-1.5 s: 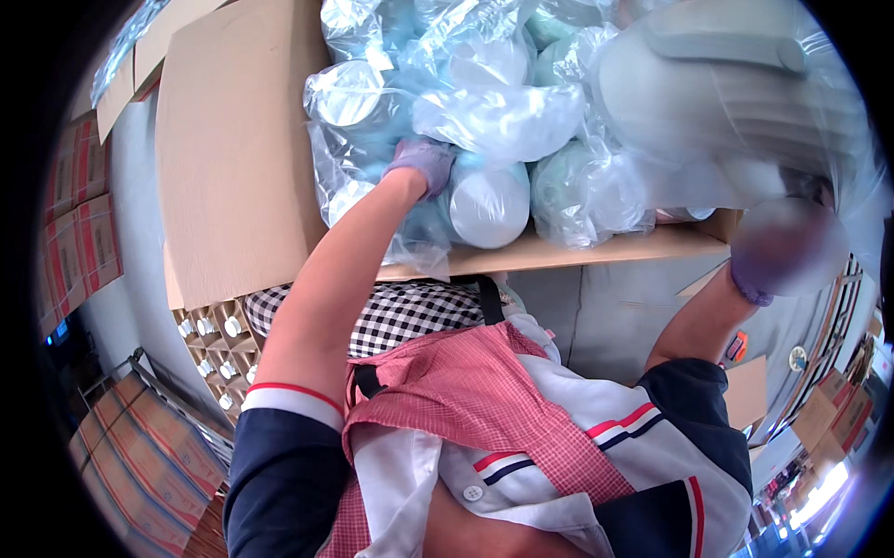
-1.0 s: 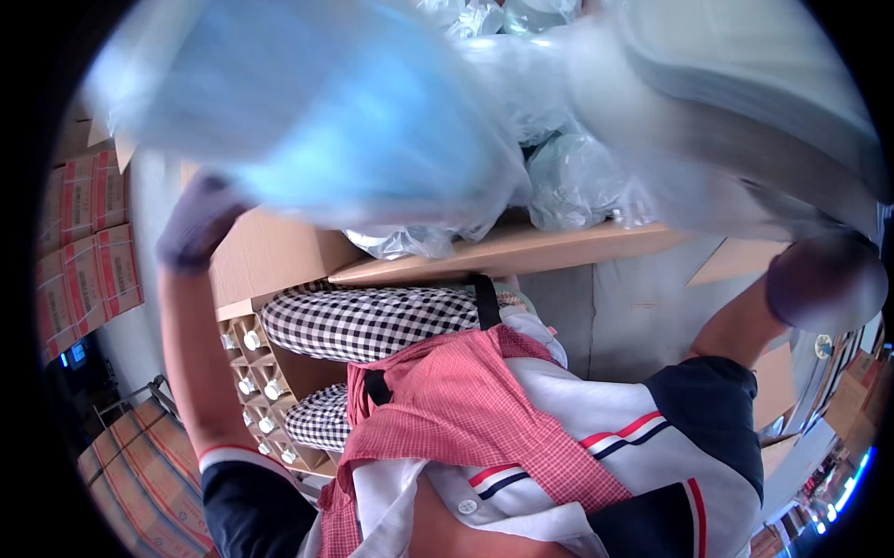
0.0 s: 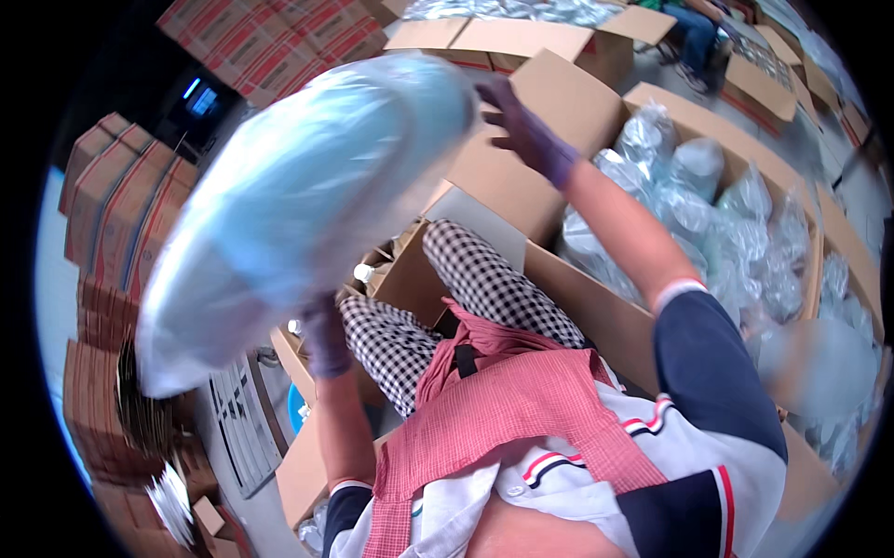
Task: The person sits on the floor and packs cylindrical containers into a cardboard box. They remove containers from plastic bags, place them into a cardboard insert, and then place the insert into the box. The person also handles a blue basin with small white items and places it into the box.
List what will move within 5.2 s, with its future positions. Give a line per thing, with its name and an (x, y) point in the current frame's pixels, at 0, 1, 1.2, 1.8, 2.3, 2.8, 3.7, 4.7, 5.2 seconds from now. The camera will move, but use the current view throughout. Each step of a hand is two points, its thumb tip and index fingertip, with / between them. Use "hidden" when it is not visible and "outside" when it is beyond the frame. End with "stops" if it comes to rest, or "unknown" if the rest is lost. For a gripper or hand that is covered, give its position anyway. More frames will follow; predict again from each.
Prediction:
blue thermos flask: (307, 209) (416, 296) (408, 296) (417, 273) (417, 273) (381, 317) (387, 305) (433, 323) (380, 310)
gray thermos base cap: (440, 98) (303, 227) (285, 224) (330, 188) hidden hidden (276, 226) (319, 231) (282, 248)
silver glass flask liner: hidden (280, 243) (280, 243) (306, 295) (221, 250) (271, 249) (285, 236) hidden hidden
clear plastic bag: (300, 223) (399, 347) stops
left hand: (328, 295)/(309, 277) (267, 229)/(295, 217) (248, 236)/(261, 215) (296, 289)/(299, 292) (226, 250)/(201, 228) (249, 265)/(248, 223) (260, 264)/(258, 216) (305, 243)/(299, 229) (252, 273)/(267, 260)
right hand: (500, 86)/(479, 95) (302, 174)/(311, 205) (297, 171)/(295, 186) (333, 147)/(329, 172) (292, 223)/(292, 239) (288, 220)/(293, 211) (297, 152)/(285, 193) (327, 193)/(324, 223) (278, 203)/(280, 224)

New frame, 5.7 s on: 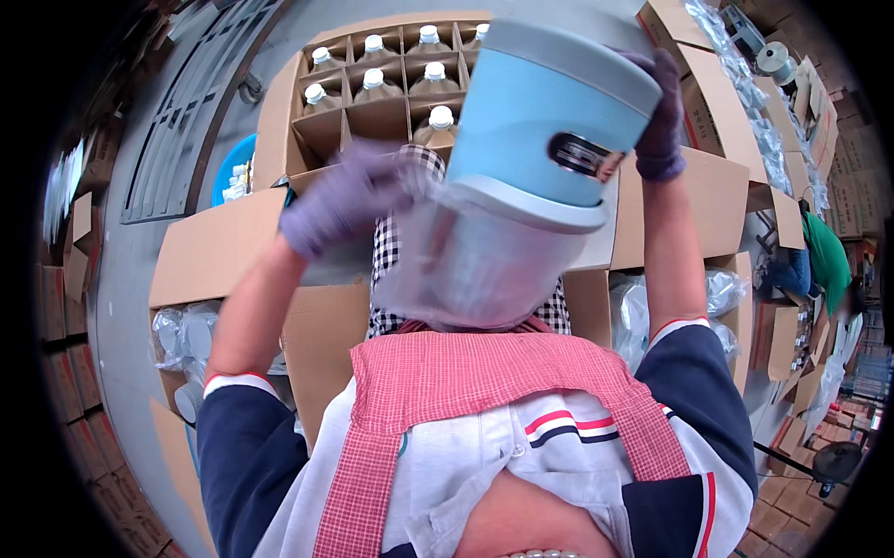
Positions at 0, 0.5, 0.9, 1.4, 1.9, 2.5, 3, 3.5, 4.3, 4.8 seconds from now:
blue thermos flask: (524, 181) (540, 189) (246, 351) (315, 382) (301, 398) (315, 378) (307, 395) (296, 394) (256, 329) (256, 329)
gray thermos base cap: (576, 59) (642, 93) (335, 201) hidden hidden hidden hidden hidden hidden hidden
clear plastic bag: (468, 265) (532, 192) (240, 372) (304, 388) (286, 409) (299, 382) (292, 397) (291, 404) hidden hidden
gray thermos flask: hidden hidden hidden (300, 472) (300, 472) (300, 472) (325, 439) (151, 506) (408, 165) (400, 121)
gray thermos base cap: hidden hidden hidden hidden hidden hidden hidden hidden (375, 48) (390, 68)
clear plastic bag: hidden hidden hidden (299, 473) (299, 473) (299, 473) (328, 437) (172, 496) (332, 17) (340, 190)
left hand: (422, 190)/(426, 148) (423, 185)/(427, 145) (292, 437)/(277, 424) (289, 434)/(282, 426) (293, 427)/(282, 417) (295, 410)/(296, 408) (288, 394)/(289, 393) (200, 480)/(189, 467) unknown
right hand: (666, 53)/(596, 49) (672, 124)/(656, 111) (366, 100)/(347, 109) (224, 406)/(185, 385) (266, 422)/(227, 424) (311, 436)/(278, 443) (325, 419)/(293, 417) (312, 399)/(279, 393) outside (404, 40)/(402, 51)

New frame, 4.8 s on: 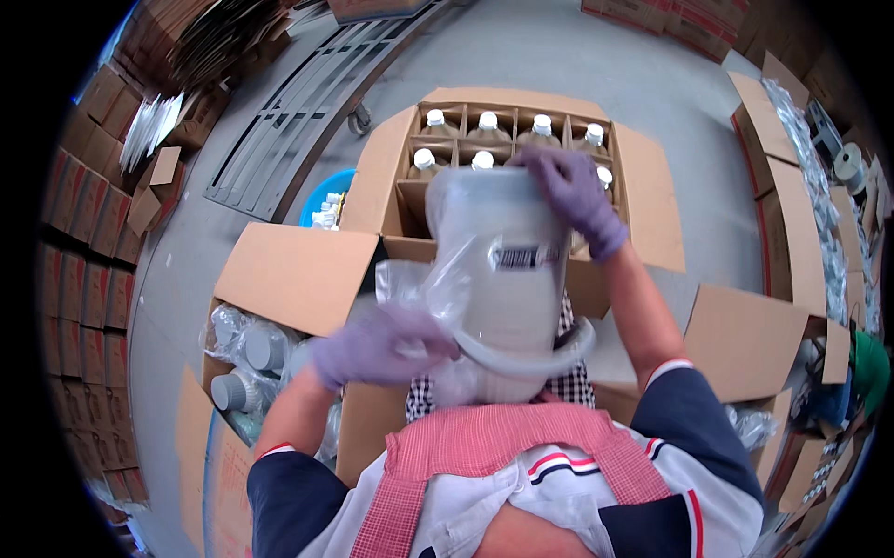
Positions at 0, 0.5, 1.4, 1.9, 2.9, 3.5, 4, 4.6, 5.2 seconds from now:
gray thermos flask: (500, 286) (507, 210) (502, 241) (502, 241) (502, 241) (502, 241) (501, 256) (494, 239) (504, 263)
gray thermos base cap: (492, 188) (515, 175) (500, 154) (534, 140) (523, 170) (537, 87) (496, 172) (479, 161) (505, 181)
silver glass flask liner: (426, 167) (426, 167) (417, 183) (413, 158) (506, 193) (501, 176) hidden hidden hidden
clear plastic bag: (426, 300) (409, 304) (387, 309) stops
left hand: (427, 361)/(443, 341) (464, 131)/(478, 111) (423, 181)/(406, 161) (410, 144)/(399, 122) (479, 209)/(517, 168) (508, 116)/(515, 51) (465, 212)/(484, 167) (383, 129)/(450, 142) (459, 204)/(465, 175)
right hand: (510, 165)/(504, 168) (530, 141)/(505, 147) (549, 124)/(520, 126) (557, 127)/(551, 124) (516, 156)/(515, 140) (570, 97)/(548, 113) (576, 132)/(526, 155) (535, 153)/(514, 127) (582, 125)/(517, 154)

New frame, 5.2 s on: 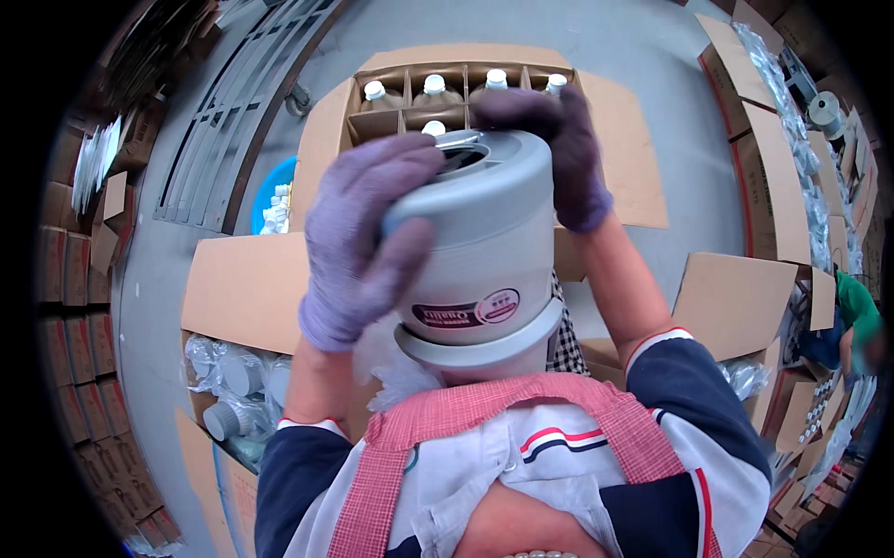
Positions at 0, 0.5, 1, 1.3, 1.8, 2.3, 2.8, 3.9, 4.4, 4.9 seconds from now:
gray thermos flask: (478, 279) (480, 342) (538, 516) (542, 493) (526, 343) (526, 343) (459, 262) (657, 382) outside outside
gray thermos base cap: (472, 174) (511, 225) (573, 378) (655, 467) (568, 249) (568, 249) (439, 162) (808, 413) hidden hidden
clear plastic bag: (391, 365) (391, 365) (391, 365) (391, 365) (360, 161) (422, 64) (434, 190) (677, 429) outside outside
clear plastic bag: hidden hidden hidden hidden hidden hidden hidden hidden (692, 456) (652, 420)
left hand: (413, 221)/(419, 170) (481, 242)/(493, 191) (635, 526)/(623, 499) (642, 478)/(636, 454) outside (403, 47)/(433, 23) (435, 395)/(431, 381) (718, 316)/(724, 292) (689, 460)/(701, 449) (648, 414)/(652, 410)
right hand: (570, 92)/(486, 130) (553, 149)/(513, 152) (702, 376)/(644, 391) (681, 361)/(687, 329) outside (436, 72)/(432, 65) (529, 271)/(526, 229) (669, 477)/(691, 478) (657, 531)/(659, 532) (640, 531)/(642, 531)

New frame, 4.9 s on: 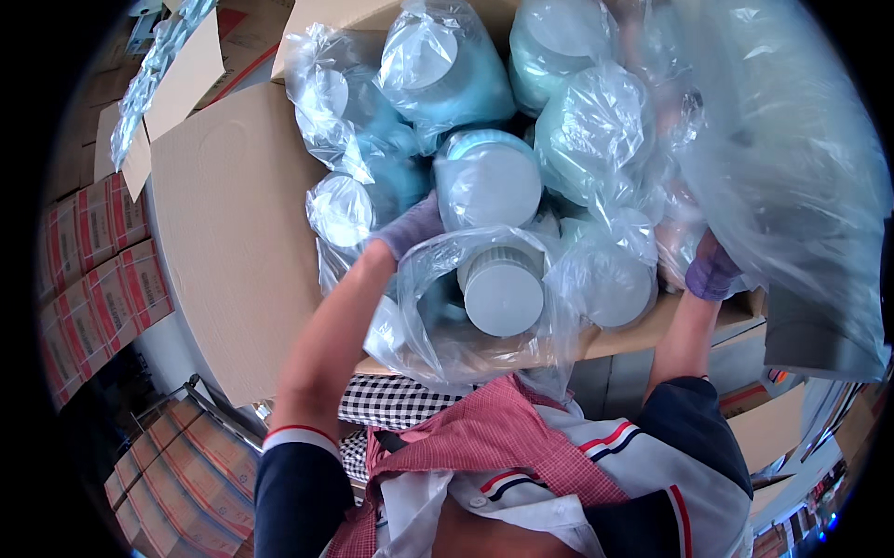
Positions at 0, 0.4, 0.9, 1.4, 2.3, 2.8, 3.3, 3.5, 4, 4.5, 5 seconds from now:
gray thermos flask: (796, 195) (796, 183) (785, 172) (783, 159) (479, 87) (472, 60) stops
clear plastic bag: (789, 167) (779, 173) (762, 182) (764, 173) (475, 159) (476, 297) hidden hidden hidden hidden hidden
blue thermos flask: (489, 181) (487, 168) (470, 163) (422, 159) (291, 330) (285, 463) (317, 482) (305, 505) (276, 501) (301, 458) (301, 458)
gray thermos base cap: hidden hidden hidden hidden (394, 191) (178, 378) (261, 466) (282, 479) (264, 471) (260, 450) (263, 458)
clear plastic bag: (475, 307) (471, 317) (477, 314) (477, 314) (401, 335) (311, 299) (274, 458) (274, 458) (274, 458) (333, 443) (342, 450)
clear plastic bag: (486, 181) (457, 171) (452, 162) (420, 158) (295, 313) (290, 436) (373, 452) (362, 475) stops
left hand: (468, 208)/(471, 183) (379, 200)/(372, 186) (474, 216)/(436, 184) (426, 224)/(410, 203) (307, 399)/(301, 380) (352, 454)/(344, 439) (413, 482)/(386, 464) (291, 532)/(282, 506) (249, 503)/(240, 475) (327, 471)/(333, 459) (312, 412)/(301, 416)
right hand: (694, 203)/(703, 185) (676, 196)/(686, 176) (663, 199)/(671, 177) (663, 197)/(670, 175) (532, 188)/(545, 156) (169, 358)/(188, 326) (227, 466)/(246, 448) (256, 483)/(265, 469) (213, 450)/(225, 444) (220, 454)/(224, 420) (228, 459)/(229, 438)

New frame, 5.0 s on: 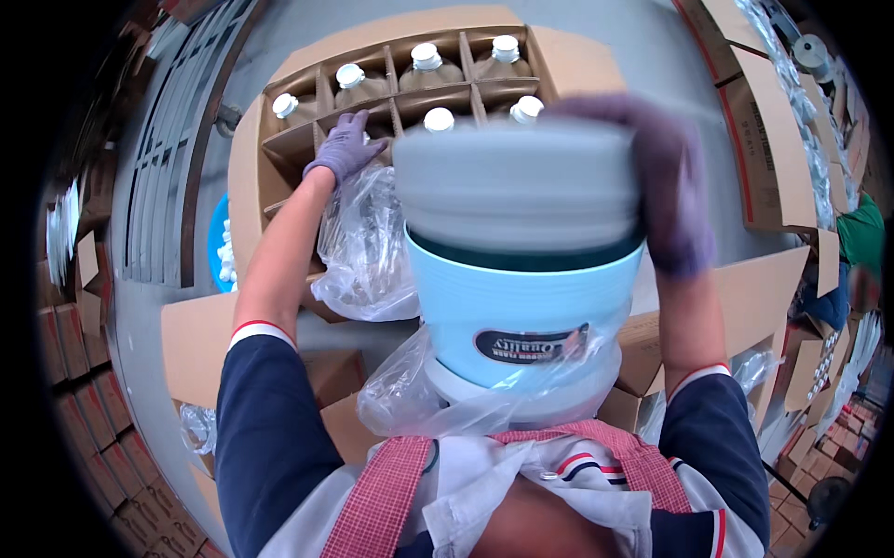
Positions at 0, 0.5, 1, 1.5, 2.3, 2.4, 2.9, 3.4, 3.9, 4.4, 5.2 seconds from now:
blue thermos flask: (520, 321) (520, 321) (520, 321) (520, 321) (566, 473) (559, 472) (527, 477) (548, 557) (523, 512) (555, 505) (325, 483)
gray thermos base cap: (520, 184) (518, 141) (516, 136) (515, 130) (606, 417) (601, 417) (545, 404) (577, 436) (538, 412) (635, 345) (182, 445)
silver glass flask liner: (363, 139) (344, 123) (438, 313) (531, 345) hidden hidden hidden hidden hidden hidden hidden
clear plastic bag: (468, 391) (468, 391) (468, 391) (468, 391) (468, 391) (468, 391) (468, 391) (468, 391) (468, 391) (506, 404) (412, 343)
left hand: (382, 141)/(364, 109) (338, 96)/(335, 50) (182, 30)/outside (436, 388)/(542, 283) (486, 415)/(538, 287) (513, 431)/(542, 323) (368, 340)/(493, 297) (320, 329)/(409, 177) (393, 306)/(468, 233) (432, 465)/(429, 434) (207, 414)/(188, 395)
right hand: (653, 141)/(581, 79) (556, 93)/(563, 82) (607, 278)/(587, 55) (477, 153)/(475, 113) (743, 305)/(632, 278) (744, 340)/(613, 290) (685, 309)/(615, 304) (817, 300)/(695, 197) (713, 350)/(586, 264) (787, 358)/(684, 254) (430, 465)/(381, 438)

